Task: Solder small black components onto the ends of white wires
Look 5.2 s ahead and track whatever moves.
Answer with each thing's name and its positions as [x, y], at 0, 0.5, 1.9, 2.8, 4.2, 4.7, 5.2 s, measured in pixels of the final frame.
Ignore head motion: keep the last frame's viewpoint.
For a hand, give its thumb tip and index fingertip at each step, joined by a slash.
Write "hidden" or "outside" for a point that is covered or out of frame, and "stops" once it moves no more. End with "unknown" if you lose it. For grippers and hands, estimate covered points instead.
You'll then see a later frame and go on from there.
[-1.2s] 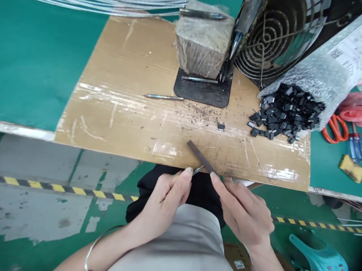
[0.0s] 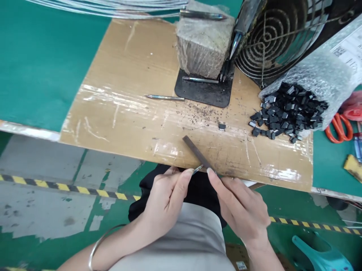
flat metal file: [199, 154] [208, 173] [200, 154] [208, 175] hidden [298, 149] [297, 148]
metal soldering iron tip: [194, 171] [193, 174] [195, 174] [197, 176] [213, 16] [210, 23] [201, 27]
left hand: [187, 171]/[180, 202] [191, 166]/[181, 204] [191, 173]/[183, 199] [193, 176]/[184, 200] outside/[214, 9] [210, 19]/[201, 22] [169, 81]/[158, 79]
right hand: [227, 190]/[210, 176] [233, 195]/[218, 180] [230, 190]/[213, 178] [234, 197]/[214, 185] unknown

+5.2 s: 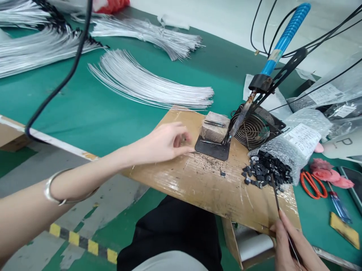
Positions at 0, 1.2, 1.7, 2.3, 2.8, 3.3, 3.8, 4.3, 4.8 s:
flat metal file: [277, 197] [242, 208] [210, 213] [206, 203] [211, 217] [206, 197] [204, 197] [212, 216] [205, 198]
metal soldering iron tip: [192, 152] [181, 183] [198, 213] [200, 217] stops
left hand: [196, 148]/[189, 144] [184, 195]/[179, 194] [204, 211]/[199, 216] [199, 211]/[193, 235] [197, 214]/[190, 234] stops
right hand: [271, 227]/[282, 214] [251, 235]/[255, 230] [237, 245]/[219, 230] [227, 238]/[213, 224] [227, 239]/[214, 226] [224, 233]/[212, 218] [223, 232]/[212, 220] [230, 240]/[215, 224] [225, 234]/[212, 217]

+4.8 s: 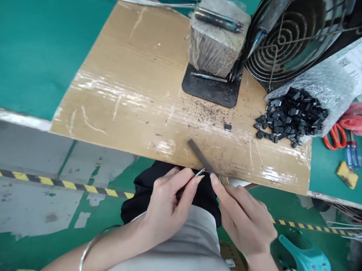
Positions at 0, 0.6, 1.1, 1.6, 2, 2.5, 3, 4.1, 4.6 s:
flat metal file: [203, 158] [210, 178] [208, 167] [200, 153] [201, 155] [213, 179] [207, 167] [211, 176] [212, 172]
left hand: [194, 177]/[184, 200] [194, 178]/[186, 200] [194, 177]/[183, 201] [194, 178]/[186, 199] [195, 176]/[186, 199] [197, 177]/[186, 201] [198, 177]/[190, 200] stops
right hand: [228, 194]/[212, 179] [232, 201]/[216, 184] [231, 196]/[216, 186] [228, 193]/[212, 181] [228, 193]/[213, 180] [233, 200]/[217, 190] [231, 199]/[218, 183] [232, 200]/[225, 184] [232, 197]/[216, 184]

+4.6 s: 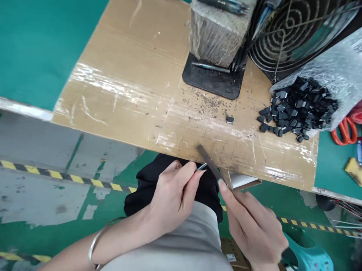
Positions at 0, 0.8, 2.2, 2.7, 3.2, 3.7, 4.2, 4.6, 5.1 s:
flat metal file: [212, 165] [208, 153] [211, 168] [205, 150] [201, 150] [212, 170] [200, 145] [209, 170] [203, 150]
left hand: [195, 171]/[188, 192] [195, 171]/[186, 193] [197, 171]/[185, 193] [196, 171]/[184, 194] [195, 170]/[187, 194] [197, 171]/[186, 194] [194, 170]/[189, 193] [194, 170]/[196, 186] [194, 170]/[190, 190]
right hand: [232, 190]/[216, 177] [231, 187]/[218, 172] [232, 191]/[216, 181] [228, 185]/[214, 172] [227, 186]/[212, 175] [231, 192]/[217, 176] [223, 175]/[209, 163] [229, 194]/[216, 179] [227, 187]/[212, 175]

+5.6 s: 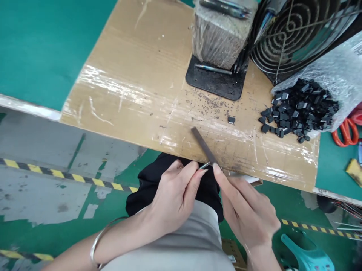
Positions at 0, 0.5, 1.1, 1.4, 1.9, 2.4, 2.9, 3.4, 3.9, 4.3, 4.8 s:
flat metal file: [205, 148] [214, 169] [203, 143] [205, 149] [205, 149] [213, 169] [210, 159] [211, 157] [216, 157] [201, 145] [207, 161]
left hand: [197, 169]/[193, 190] [198, 169]/[191, 190] [197, 170]/[190, 190] [197, 170]/[189, 192] [197, 169]/[190, 192] [199, 169]/[191, 193] [198, 169]/[188, 192] [198, 166]/[187, 188] [197, 166]/[186, 186] [197, 167]/[186, 191] [197, 165]/[186, 189]
right hand: [230, 184]/[216, 172] [233, 191]/[226, 175] [228, 183]/[215, 171] [229, 185]/[215, 170] [230, 185]/[215, 172] [233, 192]/[218, 174] [235, 192]/[221, 180] [230, 191]/[227, 174] [239, 189]/[237, 177] [233, 185]/[215, 169] [232, 189]/[214, 175]

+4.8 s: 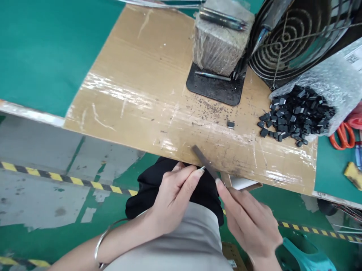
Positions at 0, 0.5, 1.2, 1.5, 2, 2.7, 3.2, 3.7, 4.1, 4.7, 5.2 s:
flat metal file: [207, 164] [211, 170] [210, 168] [203, 159] [208, 170] [208, 167] [207, 162] [200, 145] [201, 147] [213, 169] [203, 151]
left hand: [197, 169]/[187, 193] [197, 167]/[186, 194] [197, 165]/[178, 195] [195, 163]/[175, 192] [194, 160]/[175, 192] [195, 158]/[177, 192] [193, 169]/[186, 192] [195, 168]/[185, 192] [196, 170]/[187, 193] [200, 170]/[184, 192] [203, 166]/[180, 191]
right hand: [231, 192]/[214, 179] [232, 193]/[217, 180] [233, 192]/[216, 179] [230, 191]/[213, 178] [231, 193]/[214, 178] [229, 191]/[215, 177] [230, 191]/[214, 180] [227, 183]/[213, 172] [228, 184]/[214, 173] [233, 193]/[218, 183] [230, 188]/[216, 178]

